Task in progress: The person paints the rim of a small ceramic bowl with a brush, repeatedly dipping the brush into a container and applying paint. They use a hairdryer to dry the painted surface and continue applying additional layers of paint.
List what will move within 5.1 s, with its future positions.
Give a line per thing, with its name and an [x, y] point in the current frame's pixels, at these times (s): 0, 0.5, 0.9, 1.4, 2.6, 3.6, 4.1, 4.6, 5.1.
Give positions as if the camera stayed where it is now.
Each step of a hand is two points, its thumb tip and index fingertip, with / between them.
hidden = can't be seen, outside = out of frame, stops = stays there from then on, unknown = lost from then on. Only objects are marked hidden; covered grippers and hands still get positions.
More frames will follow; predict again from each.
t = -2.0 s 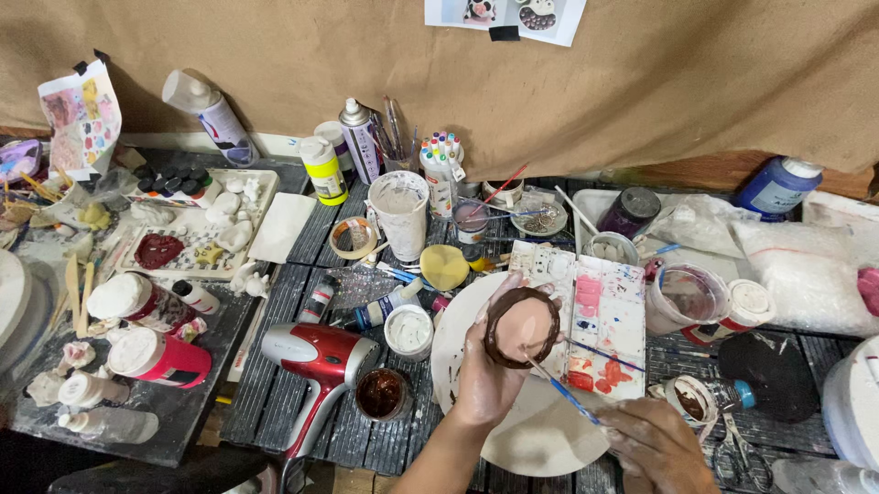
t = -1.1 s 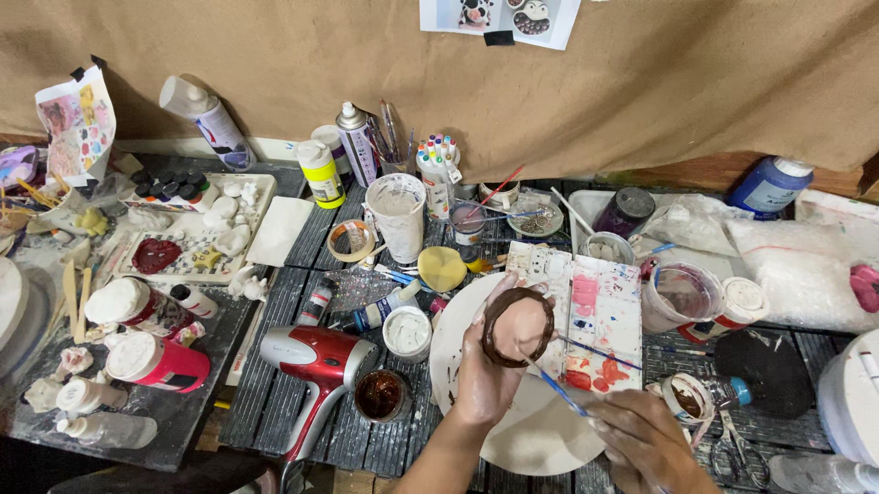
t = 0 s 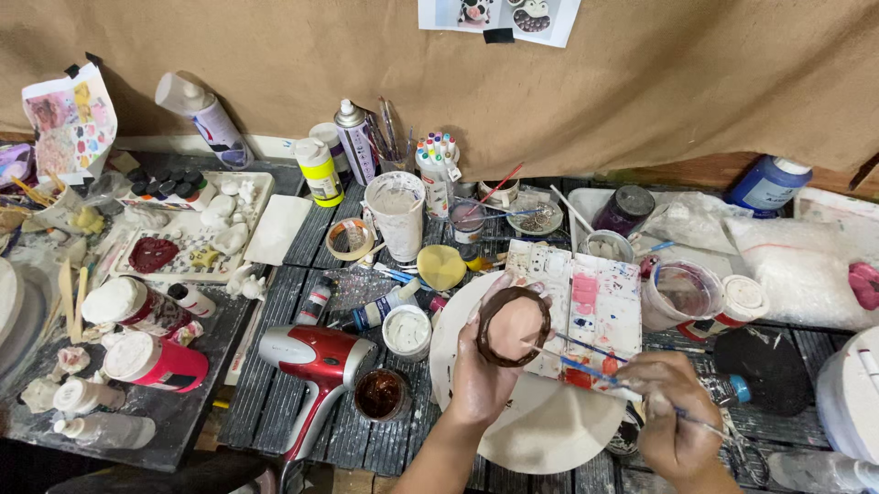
blue paintbrush with pink tip: [611, 381] [588, 398] [596, 381] [572, 398] [589, 399] [582, 389] [577, 402] [631, 358] [625, 354]
right hand: [653, 393]/[640, 389] [622, 427]/[619, 424] [604, 403]/[616, 393] [590, 432]/[603, 421] [608, 435]/[609, 416] [604, 433]/[601, 415] [609, 429]/[603, 407] [667, 355]/[660, 356] [650, 346]/[638, 349]

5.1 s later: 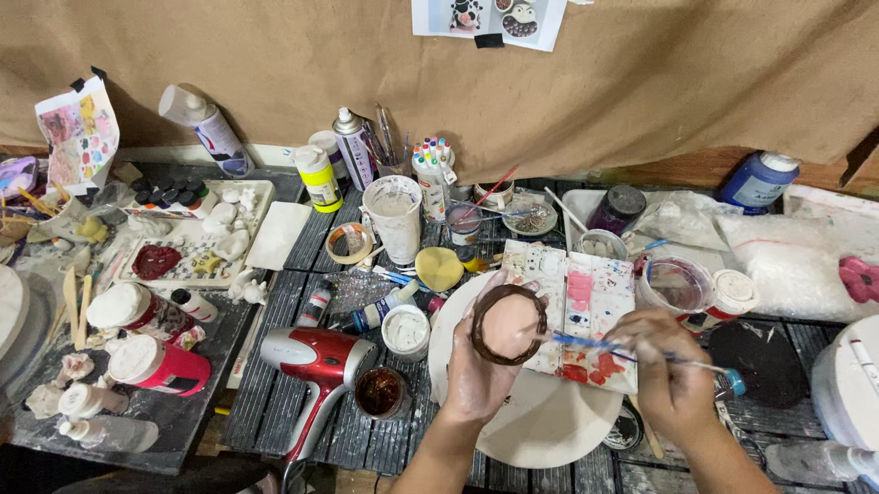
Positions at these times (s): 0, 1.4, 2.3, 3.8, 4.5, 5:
blue paintbrush with pink tip: [621, 351] [574, 400] [593, 373] [627, 370] [563, 407] [597, 378]
right hand: [645, 342]/[633, 345] [593, 424]/[598, 414] [610, 391]/[617, 388] [661, 380]/[664, 382] [582, 431]/[602, 425] [616, 383]/[621, 386]

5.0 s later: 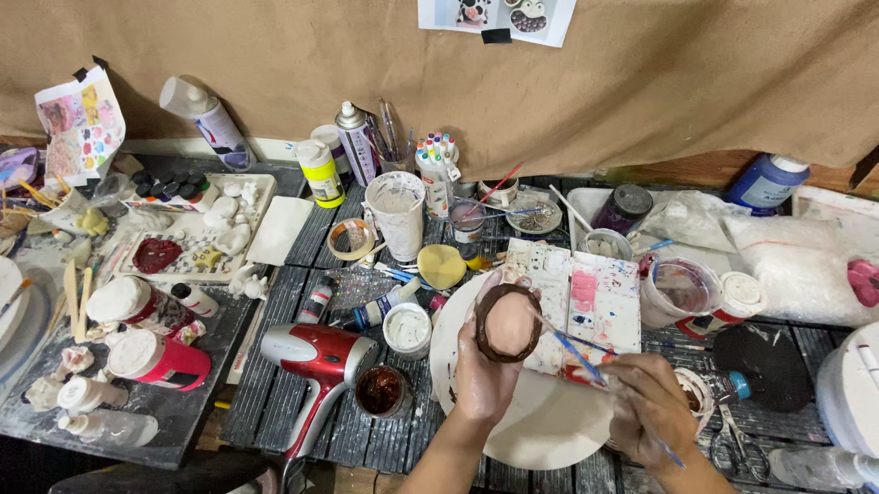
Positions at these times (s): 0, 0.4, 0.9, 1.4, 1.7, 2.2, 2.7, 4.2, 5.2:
blue paintbrush with pink tip: [599, 379] [597, 382] [578, 407] [560, 409] [582, 375] [573, 376] [588, 382] [598, 394] [607, 404]
left hand: [470, 312]/[498, 277] [471, 309]/[499, 276] [472, 309]/[498, 274] [467, 311]/[495, 276] [472, 313]/[503, 282] [472, 313]/[501, 281] [470, 313]/[500, 282] [473, 318]/[503, 287] [477, 313]/[520, 285]
right hand: [618, 384]/[623, 387] [615, 397]/[620, 400] [598, 428]/[604, 417] [567, 421]/[584, 420] [599, 386]/[606, 385] [588, 390]/[597, 389] [610, 393]/[616, 395] [617, 422]/[624, 399] [620, 436]/[646, 431]

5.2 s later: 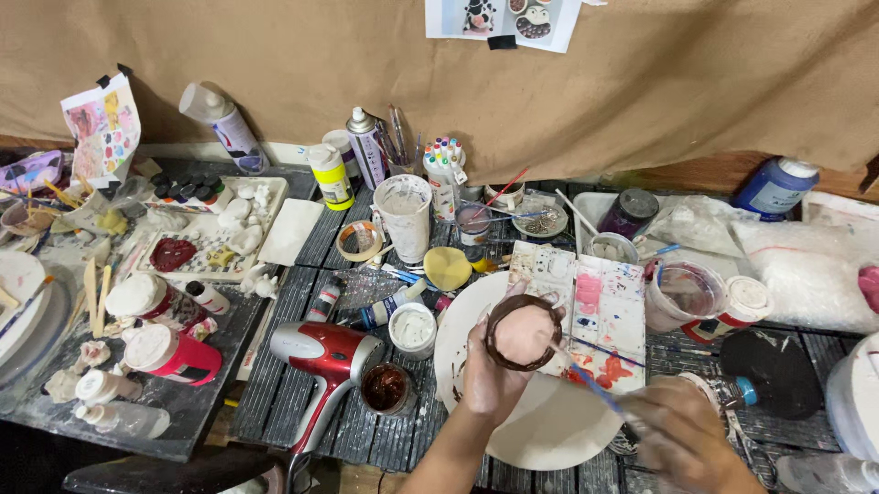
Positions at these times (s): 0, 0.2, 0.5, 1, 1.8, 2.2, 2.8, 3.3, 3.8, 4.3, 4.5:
small pink bowl with brown rim: [523, 333] [526, 333] [524, 331] [520, 329] [520, 331] [520, 330] [510, 335] [459, 352] [456, 383] [444, 383] [451, 378]
blue paintbrush with pink tip: [611, 403] [592, 383] [596, 384] [588, 411] [614, 402] [593, 411] [692, 365] [698, 357] [663, 373] [660, 366] [637, 358]
left hand: [482, 312]/[525, 285] [489, 315]/[524, 285] [486, 314]/[522, 284] [481, 317]/[514, 283] [482, 321]/[512, 284] [482, 323]/[511, 283] [474, 316]/[508, 288] [425, 343]/[451, 310] [424, 375]/[450, 342] [408, 376]/[435, 343] [418, 370]/[445, 338]
right hand: [625, 436]/[650, 431] [597, 408]/[612, 391] [603, 398]/[611, 389] [605, 430]/[617, 427] [639, 403]/[626, 394] [613, 421]/[619, 424] [751, 373]/[715, 383] [747, 377]/[717, 375] [692, 394]/[690, 396] [689, 387]/[696, 391] [659, 376]/[664, 379]

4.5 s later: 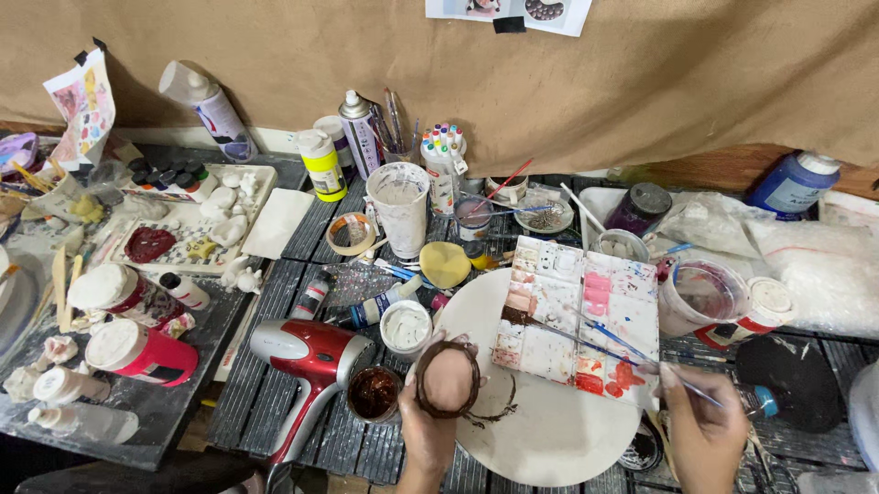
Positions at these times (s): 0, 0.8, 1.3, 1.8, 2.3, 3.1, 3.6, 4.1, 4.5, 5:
small pink bowl with brown rim: [448, 379] [447, 375] [470, 345] [467, 328] [459, 327] [456, 327] [462, 331] [464, 357] [486, 356] [502, 371]
blue paintbrush with pink tip: [646, 358] [587, 311] stops
thin blue detail paintbrush: [514, 211] [514, 211] [514, 211] [501, 208] [507, 203] [565, 198] [792, 282] [701, 264] [820, 314] [748, 416]
left hand: [412, 370]/[441, 336] [413, 370]/[440, 335] [434, 334]/[469, 305] [435, 313]/[467, 290] [423, 314]/[457, 288] [421, 319]/[455, 295] [424, 324]/[449, 296] [418, 352]/[451, 320] [443, 348]/[476, 318] [464, 358]/[500, 322]
right hand: [669, 378]/[674, 381] [615, 326]/[621, 317] [560, 247]/[561, 234] [515, 214]/[510, 201] [520, 208]/[518, 200] [565, 201]/[565, 191] [818, 291]/[808, 280] [700, 283]/[692, 271] [825, 321]/[827, 313] [752, 427]/[744, 414]

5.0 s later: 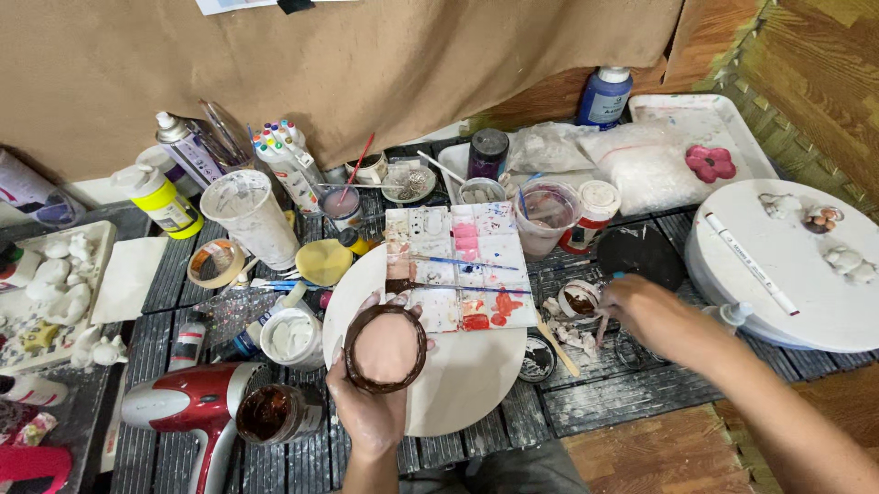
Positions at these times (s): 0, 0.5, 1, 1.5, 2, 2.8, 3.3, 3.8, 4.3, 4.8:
small pink bowl with brown rim: [385, 349] [381, 325] [359, 278] [309, 232] [283, 248] [284, 248] [333, 254] [369, 270] [387, 276] [381, 275]
thin blue detail paintbrush: [607, 310] [606, 282] [592, 322] [538, 275] [431, 262] [472, 227] [558, 258] [484, 305] [466, 290] [460, 278]
left hand: [340, 350]/[372, 303] [332, 321]/[366, 280] [296, 271]/[348, 220] [245, 238]/[287, 191] [217, 261]/[264, 210] [217, 257]/[260, 202] [264, 254]/[320, 206] [300, 259]/[366, 213] [318, 267]/[387, 232] [313, 264]/[386, 226]
right hand: [613, 318]/[606, 309] [601, 284]/[598, 283] [585, 328]/[583, 320] [523, 279]/[523, 270] [434, 275]/[422, 261] [477, 228]/[471, 225] [579, 263]/[586, 261] [521, 307]/[527, 300] [515, 286]/[528, 269] [499, 291]/[505, 282]

